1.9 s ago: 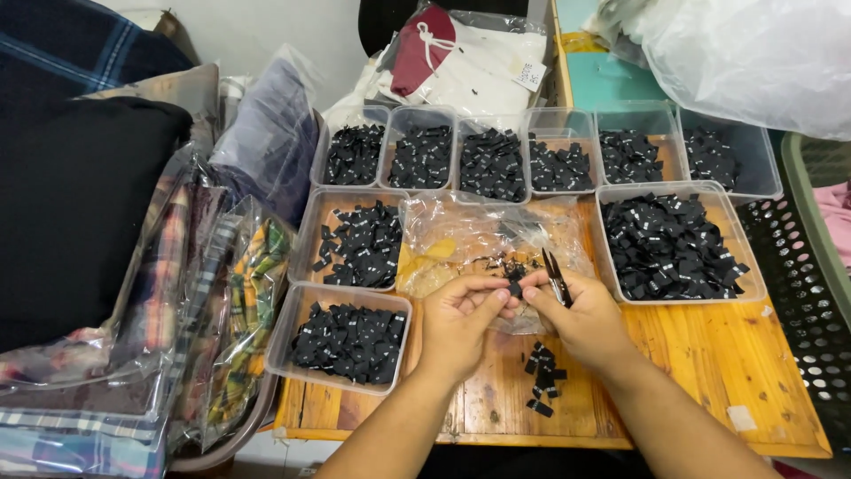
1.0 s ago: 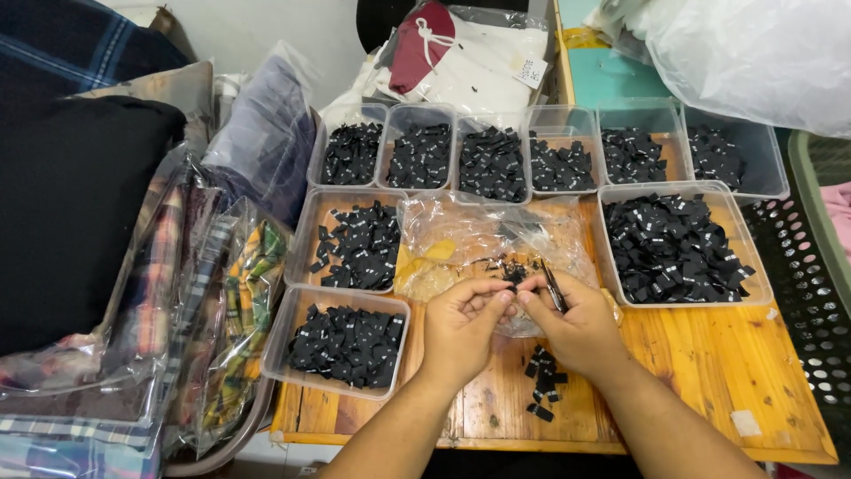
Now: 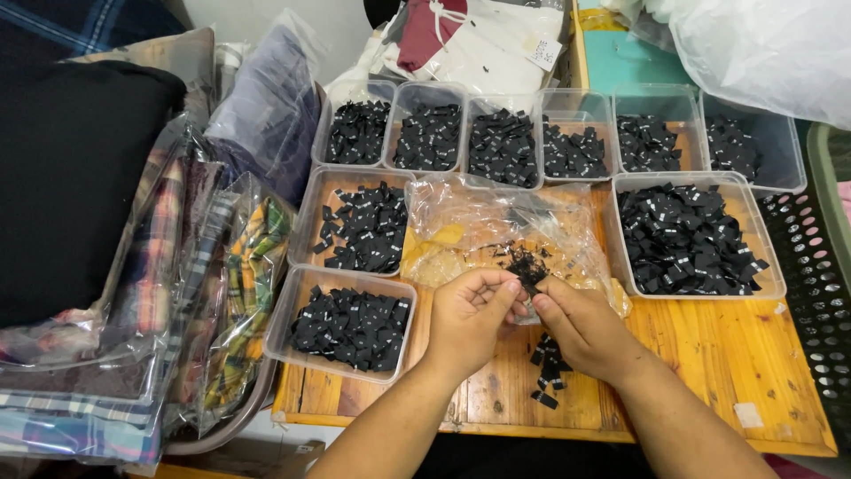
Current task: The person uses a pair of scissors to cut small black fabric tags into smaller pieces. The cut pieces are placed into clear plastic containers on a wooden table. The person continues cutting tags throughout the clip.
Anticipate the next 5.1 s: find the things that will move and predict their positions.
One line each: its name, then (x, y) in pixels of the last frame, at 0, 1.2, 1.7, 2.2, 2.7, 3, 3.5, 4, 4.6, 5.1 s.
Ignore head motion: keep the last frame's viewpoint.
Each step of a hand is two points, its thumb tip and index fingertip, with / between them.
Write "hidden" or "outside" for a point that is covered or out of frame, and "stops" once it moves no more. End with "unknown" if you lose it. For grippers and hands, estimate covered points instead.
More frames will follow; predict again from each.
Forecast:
black thread snips: (533, 287) (532, 289) (531, 289) (538, 282) (571, 286) (558, 290) (560, 289) (568, 290) (570, 277) (549, 279)
left hand: (515, 283)/(521, 281) (515, 282)/(519, 281) (517, 284)/(521, 283) (512, 276)/(518, 272) (485, 274)/(518, 268) (486, 277)/(520, 263) (496, 280)/(514, 257) (515, 283)/(517, 265) (522, 287)/(521, 271) (515, 281)/(518, 273)
right hand: (540, 295)/(530, 311) (536, 293)/(534, 316) (534, 292)/(535, 316) (553, 280)/(539, 308) (539, 291)/(536, 281) (523, 298)/(529, 282) (532, 288)/(531, 281) (537, 287)/(533, 279) (534, 284)/(534, 281) (556, 283)/(534, 301)

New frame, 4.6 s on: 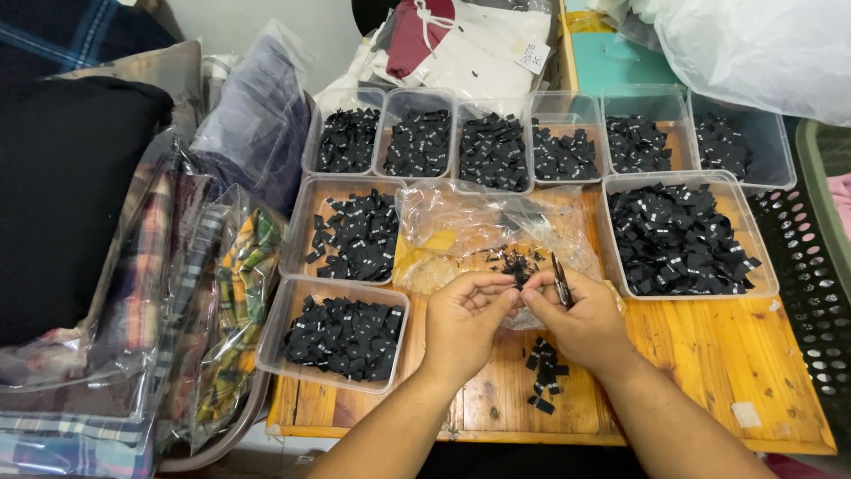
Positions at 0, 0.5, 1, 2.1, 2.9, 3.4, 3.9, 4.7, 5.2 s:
black thread snips: (561, 282) (540, 284) (527, 292) (521, 295) (521, 294) (635, 295) hidden hidden (590, 326)
small black fabric tag: (519, 285) (514, 283) (513, 287) (512, 291) (513, 291) (505, 283) (506, 278) (510, 302) hidden
left hand: (514, 294)/(513, 277) (507, 287)/(510, 279) (505, 288)/(510, 283) (505, 290)/(511, 286) (505, 290)/(510, 289) (496, 286)/(513, 285) (499, 283)/(508, 276) (505, 313)/(504, 293) (378, 265)/(379, 258)
right hand: (526, 290)/(526, 287) (548, 288)/(526, 307) (533, 300)/(524, 320) (528, 301)/(525, 322) (528, 298)/(527, 323) (667, 326)/(663, 337) unknown

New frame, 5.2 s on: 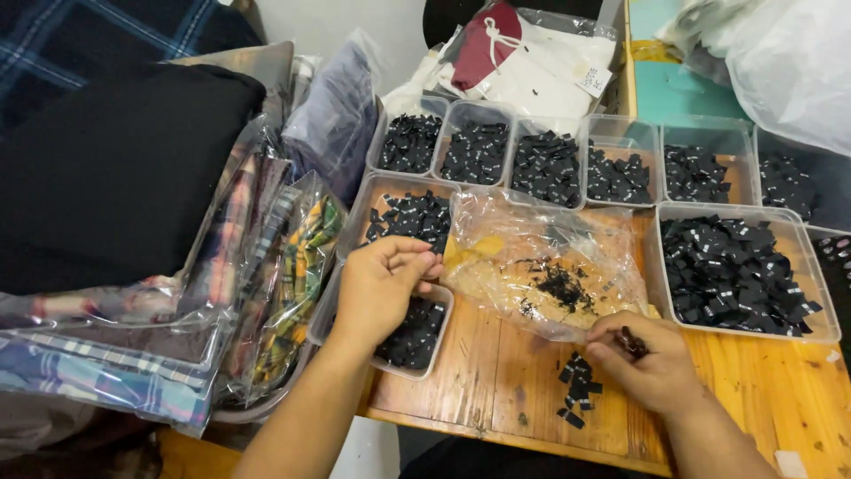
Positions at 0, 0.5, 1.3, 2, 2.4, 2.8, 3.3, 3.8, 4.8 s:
black thread snips: (630, 343) (617, 342) (606, 363) (652, 282) (651, 278) (650, 294) (634, 307) (634, 281) (642, 265)
small black fabric tag: hidden hidden hidden (591, 288) (592, 288) (583, 283) (578, 273) (583, 283) (583, 273)
left hand: (430, 257)/(432, 252) (490, 306)/(499, 293) (564, 403)/(558, 400) (581, 286)/(569, 271) (578, 283)/(571, 274) (577, 285)/(582, 280) (567, 276)/(574, 268) (577, 285)/(584, 279) (572, 279)/(578, 269)
right hand: (588, 353)/(583, 344) (588, 358)/(578, 349) (585, 367)/(574, 351) (613, 293)/(604, 274) (607, 284)/(603, 281) (597, 283)/(598, 277) (586, 292)/(587, 281) (591, 287)/(591, 277) (599, 273)/(590, 267)

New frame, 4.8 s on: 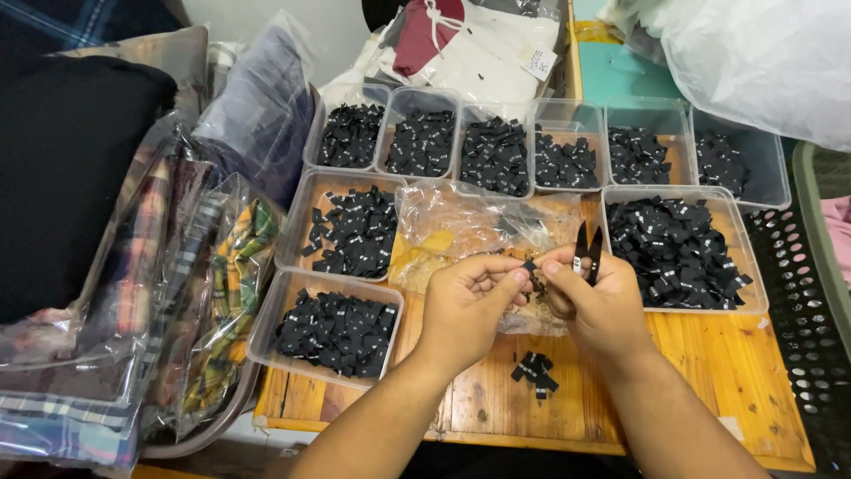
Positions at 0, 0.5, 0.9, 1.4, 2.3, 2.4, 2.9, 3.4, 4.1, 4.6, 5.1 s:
black thread snips: (588, 255) (536, 280) (527, 281) (527, 281) (529, 284) (527, 284) (527, 286) (529, 284) (543, 277) (571, 272) (569, 273)
right hand: (547, 266)/(538, 260) (546, 289)/(526, 311) (538, 290)/(527, 321) (537, 289)/(528, 318) (536, 292)/(531, 321) (535, 293)/(533, 322) (536, 291)/(533, 321) (535, 292)/(534, 322) (551, 286)/(539, 307) (535, 284)/(528, 278) (531, 282)/(524, 266)

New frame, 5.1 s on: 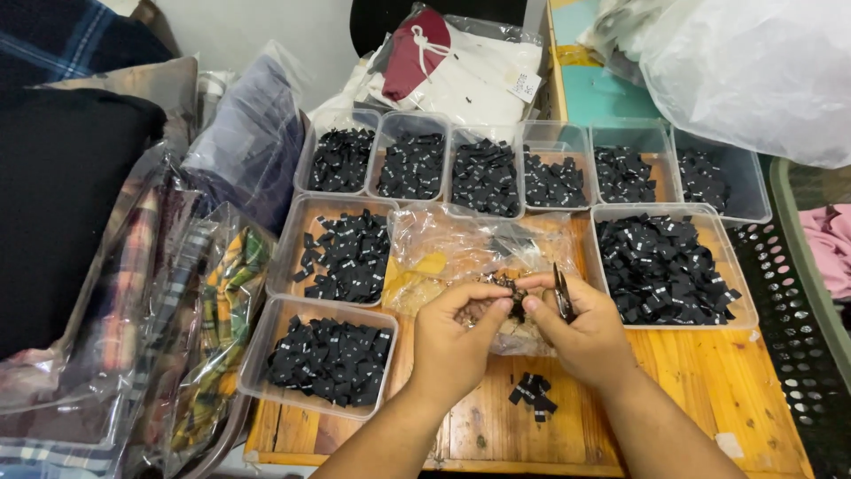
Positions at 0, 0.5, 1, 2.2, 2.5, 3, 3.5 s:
black thread snips: (562, 294) (558, 298) (563, 298) (553, 286) (528, 300) (521, 308) (522, 310)
left hand: (507, 302)/(509, 291) (500, 297)/(497, 276) (509, 302)/(509, 292) (498, 297)/(503, 288) (501, 296)/(504, 288) (501, 300)/(503, 292) (506, 308)/(509, 302)
right hand: (525, 304)/(518, 288) (527, 305)/(519, 298) (532, 307)/(526, 296) (550, 301)/(531, 311) (537, 311)/(526, 336) (530, 320)/(530, 338) (529, 322)/(532, 338)

